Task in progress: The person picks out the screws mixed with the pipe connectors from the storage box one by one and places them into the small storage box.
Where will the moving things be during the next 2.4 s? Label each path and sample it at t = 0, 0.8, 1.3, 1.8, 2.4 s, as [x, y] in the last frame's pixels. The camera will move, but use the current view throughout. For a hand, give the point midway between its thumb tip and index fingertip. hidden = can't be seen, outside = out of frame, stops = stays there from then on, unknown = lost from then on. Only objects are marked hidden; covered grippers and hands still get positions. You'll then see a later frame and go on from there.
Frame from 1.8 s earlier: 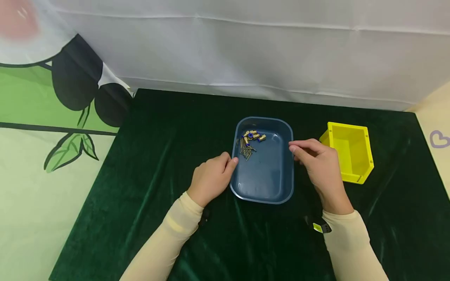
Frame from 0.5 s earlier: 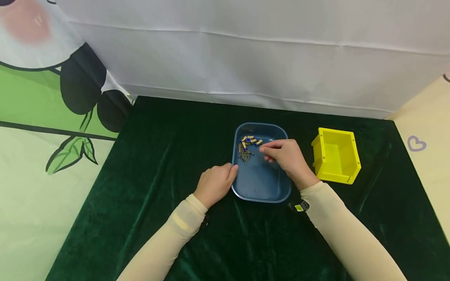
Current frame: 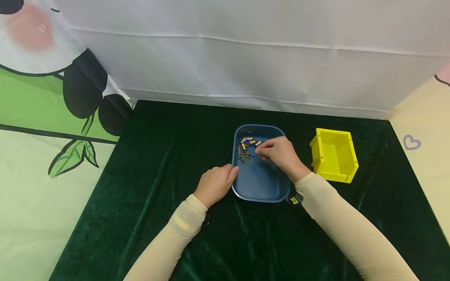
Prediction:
thin metal screw: hidden hidden [248, 153] [250, 154] [267, 138]
right hand: [250, 151] [244, 149] [244, 155] [245, 153] [267, 140]

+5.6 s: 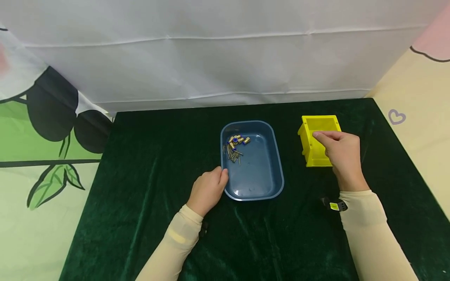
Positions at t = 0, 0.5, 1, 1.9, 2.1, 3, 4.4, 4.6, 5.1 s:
thin metal screw: hidden hidden hidden hidden hidden [235, 154] [242, 143] [249, 140] [282, 137]
right hand: [310, 132] [280, 131] [255, 129] [235, 134] [234, 139] [230, 152] [237, 139] [244, 138] [274, 130]

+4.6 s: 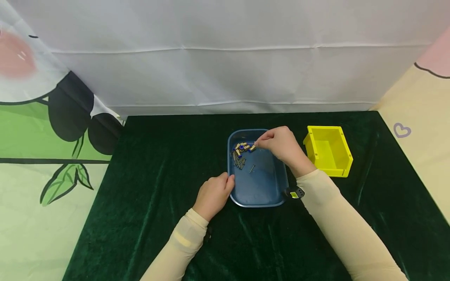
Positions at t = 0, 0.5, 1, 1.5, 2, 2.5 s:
thin metal screw: [255, 147] [288, 144] [322, 146] [334, 149] [319, 145] hidden
right hand: [251, 144] [281, 138] [316, 139] [328, 145] [323, 145] [303, 147]

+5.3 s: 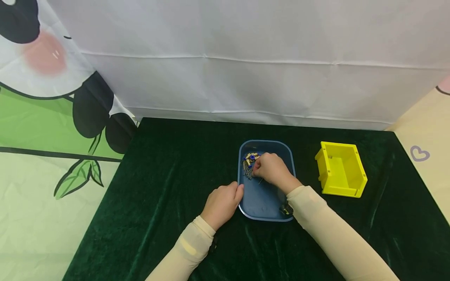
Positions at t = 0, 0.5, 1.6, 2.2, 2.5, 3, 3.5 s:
thin metal screw: hidden hidden hidden hidden hidden [250, 178] [253, 166]
right hand: [247, 172] [248, 171] [243, 175] [248, 169] [249, 170] [245, 177] [248, 163]

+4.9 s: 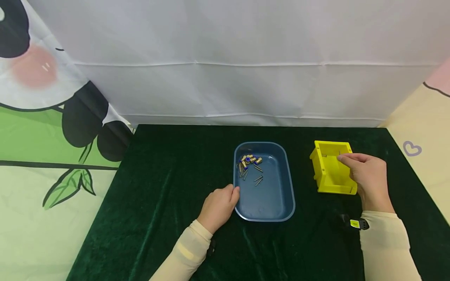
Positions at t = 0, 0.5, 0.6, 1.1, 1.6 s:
right hand: [333, 154] [332, 152] [330, 151] [312, 151] [310, 152]

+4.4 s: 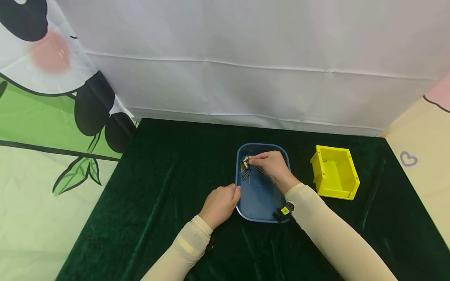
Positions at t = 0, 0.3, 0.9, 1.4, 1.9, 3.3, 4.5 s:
thin metal screw: hidden hidden [248, 172] [249, 170] [262, 155] [327, 167] [327, 167]
right hand: [244, 161] [245, 165] [244, 169] [247, 165] [262, 152] [332, 158] [282, 155]

